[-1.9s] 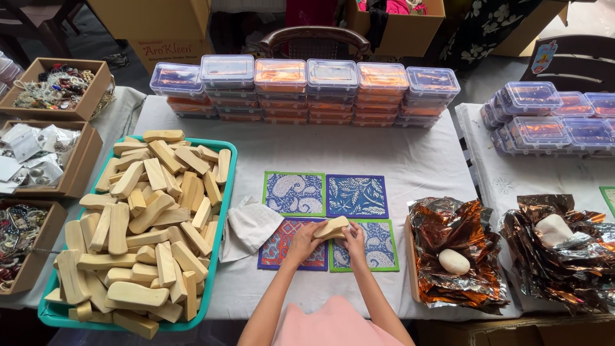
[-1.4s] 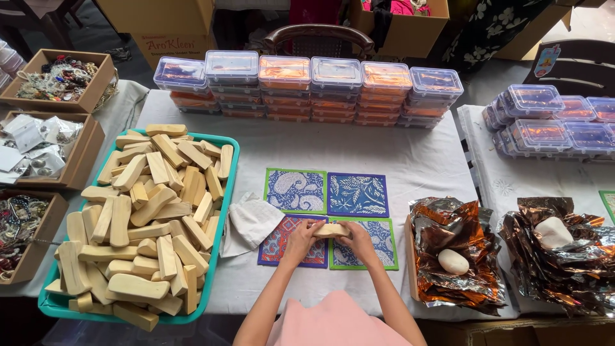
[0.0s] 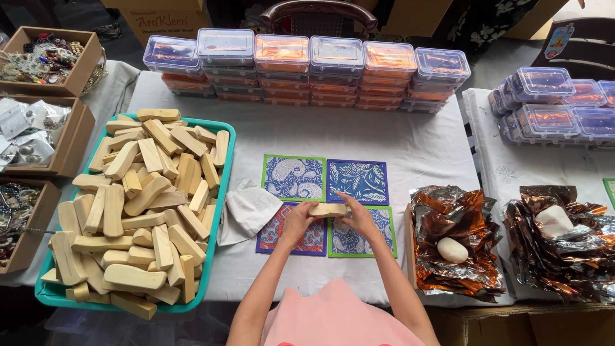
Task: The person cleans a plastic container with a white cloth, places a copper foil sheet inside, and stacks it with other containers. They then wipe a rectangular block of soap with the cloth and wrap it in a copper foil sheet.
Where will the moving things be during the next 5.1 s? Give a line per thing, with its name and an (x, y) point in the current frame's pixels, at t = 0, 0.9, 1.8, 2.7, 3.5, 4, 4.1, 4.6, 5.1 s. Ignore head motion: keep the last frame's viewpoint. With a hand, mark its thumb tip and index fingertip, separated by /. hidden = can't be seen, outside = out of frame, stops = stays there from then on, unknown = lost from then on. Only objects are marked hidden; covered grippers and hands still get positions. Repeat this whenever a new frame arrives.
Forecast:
pale rectangular soap block: (328, 210) (329, 208) (342, 208) (338, 206) (338, 206) (338, 206) (338, 206) (332, 208) (327, 210)
copper and silver foil sheet: (450, 224) (450, 224) (450, 224) (458, 218) (437, 180) (348, 153) (360, 179) (336, 185) (280, 136)
left hand: (315, 219)/(317, 202) (315, 215)/(318, 196) (344, 214)/(342, 204) (430, 222)/(435, 218) (426, 184)/(415, 161) (353, 192)/(353, 182) (355, 219)/(363, 213) (323, 220)/(324, 217) (298, 170)/(293, 164)
right hand: (339, 221)/(335, 194) (342, 216)/(335, 197) (458, 244)/(472, 236) (445, 251)/(463, 237) (452, 252)/(471, 240) (403, 228)/(410, 219) (387, 226)/(392, 214) (366, 216)/(374, 204) (331, 221)/(331, 203)

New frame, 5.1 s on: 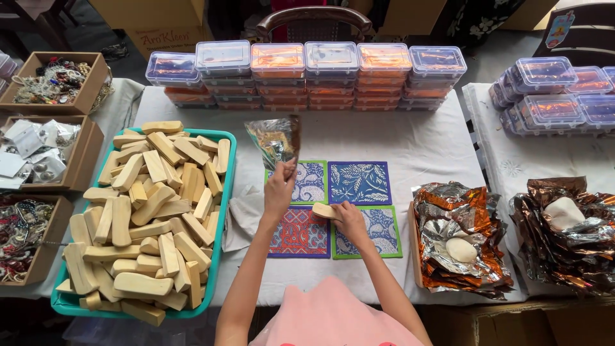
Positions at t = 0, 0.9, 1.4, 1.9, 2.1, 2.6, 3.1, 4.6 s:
pale rectangular soap block: (326, 211) (371, 231) (338, 215) (334, 216) stops
copper and silver foil sheet: (275, 140) (328, 197) (326, 189) (324, 189) (323, 191) (322, 206) (325, 190) (325, 188)
left hand: (296, 172)/(290, 167) (338, 235)/(331, 214) (328, 228)/(324, 213) (321, 227)/(326, 207) (319, 232)/(321, 211) (320, 227)/(314, 209) (320, 230)/(314, 207) (321, 224)/(322, 211)
right hand: (332, 222)/(331, 204) (372, 244)/(382, 227) (343, 225)/(347, 205) (336, 226)/(338, 210) (335, 226)/(335, 210) (340, 225)/(344, 208) stops

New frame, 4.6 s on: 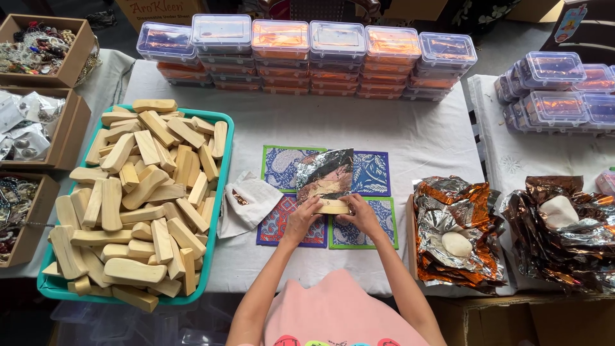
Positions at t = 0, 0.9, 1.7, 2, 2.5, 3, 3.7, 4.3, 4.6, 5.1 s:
copper and silver foil sheet: (325, 179) (320, 184) (322, 178) (322, 179) (324, 182) (326, 188) (327, 191) (329, 191) (329, 194) (330, 198)
left hand: (319, 216)/(320, 202) (295, 215)/(286, 205) (320, 218)/(319, 207) (319, 218)/(317, 208) (315, 208)/(313, 201) (319, 205)/(316, 203) (320, 204)/(319, 199) (331, 217)/(332, 203) stops
right hand: (337, 217)/(340, 198) (338, 217)/(338, 197) (338, 209)/(341, 193) (340, 205)/(339, 192) (337, 223)/(339, 196) (334, 217)/(338, 203) (339, 207)/(338, 206) (341, 205)/(343, 199) (350, 218)/(352, 200) (354, 201)/(360, 194)

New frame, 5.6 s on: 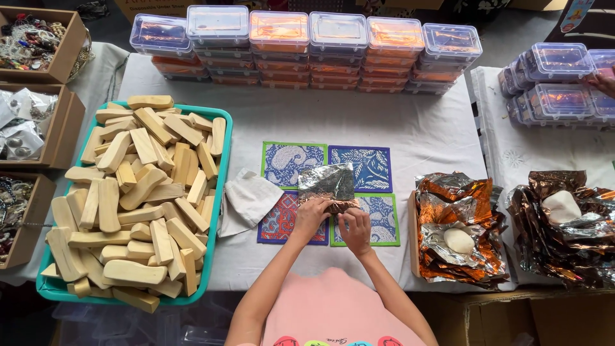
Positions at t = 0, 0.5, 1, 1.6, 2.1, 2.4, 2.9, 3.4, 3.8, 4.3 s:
copper and silver foil sheet: (327, 188) (328, 186) (329, 189) (326, 191) (325, 192) (325, 193) (326, 193) (330, 199) stops
left hand: (330, 215)/(332, 201) (327, 215)/(333, 193) (324, 214)/(327, 193) (309, 209)/(298, 193) (305, 213)/(285, 188) (298, 212)/(291, 199) (322, 217)/(323, 201) (324, 222)/(325, 201) (325, 216)/(322, 201) (326, 215)/(321, 200)
right hand: (339, 214)/(345, 214) (339, 214)/(336, 193) (340, 212)/(335, 193) (341, 213)/(338, 192) (341, 213)/(339, 193) (341, 213)/(339, 193) (338, 216)/(338, 196) (338, 224)/(341, 203) (337, 217)/(339, 198) (336, 219)/(338, 194)

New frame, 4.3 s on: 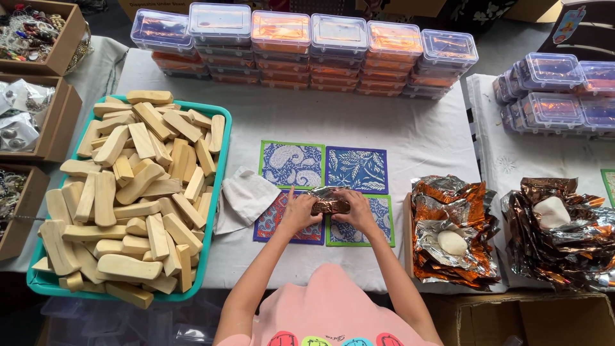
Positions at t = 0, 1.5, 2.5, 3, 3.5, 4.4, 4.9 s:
copper and silver foil sheet: (329, 202) (332, 196) (342, 202) (343, 204) (335, 205) (318, 206) (331, 204)
left hand: (322, 215)/(317, 199) (334, 206)/(316, 187) (343, 210)/(337, 192) (342, 214)/(339, 196) (330, 205)/(327, 194) (313, 209)/(305, 195) (331, 213)/(327, 195)
right hand: (332, 219)/(335, 194) (359, 193)/(359, 185) (351, 199)/(345, 191) (351, 200)/(350, 187) (345, 200)/(334, 201) (326, 207)/(334, 203) (329, 202)/(330, 197)

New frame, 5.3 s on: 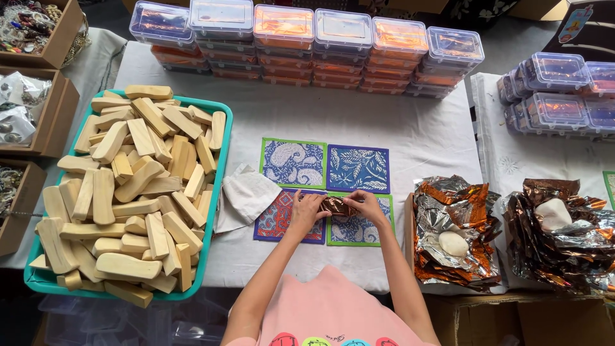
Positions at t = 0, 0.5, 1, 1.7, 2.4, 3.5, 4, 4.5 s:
copper and silver foil sheet: (333, 206) (331, 206) (329, 206) (336, 208) (337, 208) (313, 177) (290, 153) (333, 184)
left hand: (332, 214)/(326, 194) (328, 204)/(324, 193) (324, 203)/(322, 189) (323, 219)/(330, 200) (325, 219)/(331, 200) (308, 189)/(302, 175) (288, 152)/(287, 156) (328, 184)/(331, 179)
right hand: (344, 200)/(345, 197) (339, 201)/(340, 198) (337, 200)/(340, 191) (336, 199)/(339, 194) (354, 199)/(361, 192) (350, 214)/(361, 201) (350, 213)/(361, 201) (333, 185)/(345, 167)

